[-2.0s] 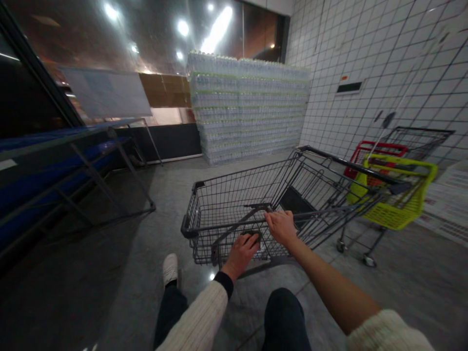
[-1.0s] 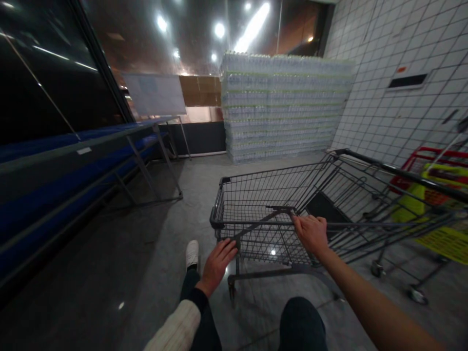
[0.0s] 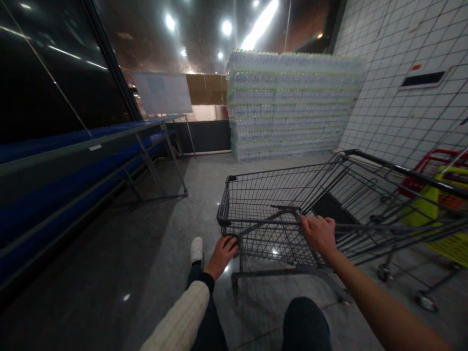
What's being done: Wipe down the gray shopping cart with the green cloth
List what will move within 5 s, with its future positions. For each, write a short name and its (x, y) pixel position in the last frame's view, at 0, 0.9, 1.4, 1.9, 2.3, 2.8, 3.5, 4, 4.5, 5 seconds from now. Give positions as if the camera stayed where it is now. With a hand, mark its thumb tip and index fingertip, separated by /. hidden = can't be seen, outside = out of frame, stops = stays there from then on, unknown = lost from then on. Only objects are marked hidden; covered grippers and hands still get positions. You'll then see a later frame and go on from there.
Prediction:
green cloth: (233, 242) (250, 248) (256, 246) (277, 238) (283, 243) (267, 249) (242, 247) (227, 246) (233, 230) (243, 237)
left hand: (232, 249)/(237, 247) (248, 255)/(253, 252) (255, 255)/(259, 255) (278, 245)/(283, 244) (284, 253)/(289, 251) (267, 259)/(270, 260) (242, 254)/(246, 254) (226, 253)/(230, 252) (233, 238)/(240, 234) (241, 247)/(247, 244)

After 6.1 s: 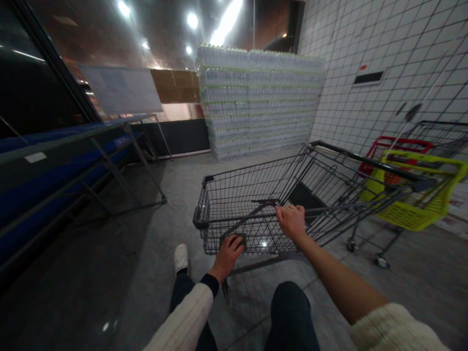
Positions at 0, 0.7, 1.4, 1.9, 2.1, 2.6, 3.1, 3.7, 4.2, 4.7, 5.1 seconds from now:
green cloth: (239, 240) (263, 237) (234, 252) (210, 256) (214, 243) (269, 245) (221, 244) (215, 247) (226, 240) (227, 250) (236, 246)
left hand: (241, 249)/(244, 248) (261, 247)/(266, 245) (235, 260)/(238, 259) (206, 261)/(212, 258) (211, 254)/(217, 249) (268, 257)/(270, 255) (220, 253)/(223, 253) (216, 255)/(220, 252) (225, 250)/(230, 246) (226, 258)/(231, 255) (234, 255)/(239, 252)

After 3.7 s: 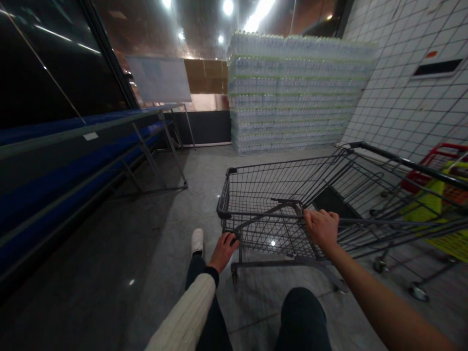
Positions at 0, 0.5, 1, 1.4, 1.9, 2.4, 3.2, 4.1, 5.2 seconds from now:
green cloth: (233, 237) (244, 232) (244, 243) (253, 240) (266, 239) (274, 238) (288, 237) (279, 244) (229, 245)
left hand: (233, 245)/(237, 243) (242, 243)/(248, 240) (243, 250)/(247, 248) (251, 249)/(256, 247) (263, 248)/(270, 246) (269, 248)/(276, 247) (284, 246)/(292, 244) (274, 255)/(280, 253) (229, 251)/(234, 249)

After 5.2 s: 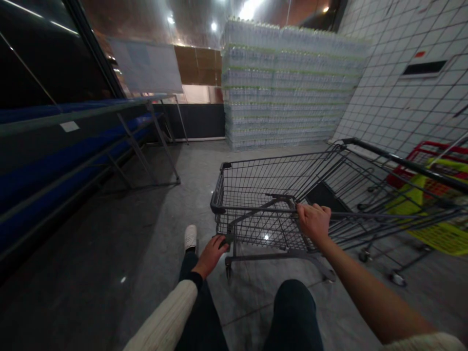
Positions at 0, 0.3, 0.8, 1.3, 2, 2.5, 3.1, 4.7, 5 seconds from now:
green cloth: (224, 241) (224, 233) (216, 230) (216, 234) (229, 244) (234, 242) (245, 244) (274, 242) (253, 248)
left hand: (223, 247)/(228, 244) (223, 239)/(229, 236) (212, 238)/(219, 232) (212, 243)/(220, 236) (226, 250)/(232, 247) (232, 249)/(237, 247) (242, 252)/(246, 250) (271, 253)/(275, 253) (257, 257)/(262, 257)

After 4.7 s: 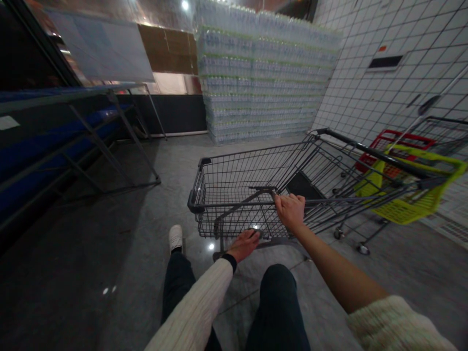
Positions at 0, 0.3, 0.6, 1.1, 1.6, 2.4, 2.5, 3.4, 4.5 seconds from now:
green cloth: (257, 234) (237, 242) (266, 220) (252, 230) (238, 204) (264, 203) (239, 208) (208, 225) (237, 217)
left hand: (254, 245)/(258, 244) (241, 250)/(246, 249) (262, 232)/(269, 227) (252, 239)/(257, 238) (229, 217)/(241, 209) (262, 217)/(269, 213) (235, 219)/(245, 213) (204, 234)/(213, 225) (235, 226)/(241, 224)

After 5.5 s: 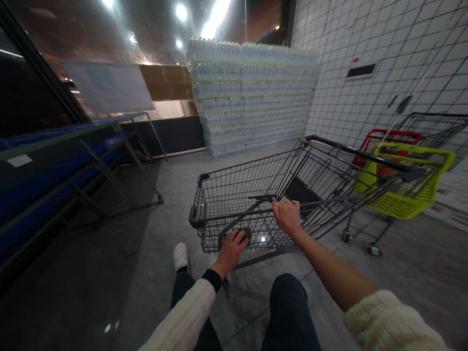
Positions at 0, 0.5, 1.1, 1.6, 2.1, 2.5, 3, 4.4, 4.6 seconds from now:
green cloth: (244, 234) (247, 235) (263, 226) (270, 218) (245, 239) (256, 218) (240, 236) (202, 235) (202, 232)
left hand: (242, 243)/(248, 240) (245, 243)/(251, 242) (262, 238)/(266, 235) (270, 230)/(275, 227) (243, 251)/(247, 250) (256, 230)/(261, 227) (239, 246)/(243, 244) (197, 247)/(206, 238) (197, 241)/(206, 232)

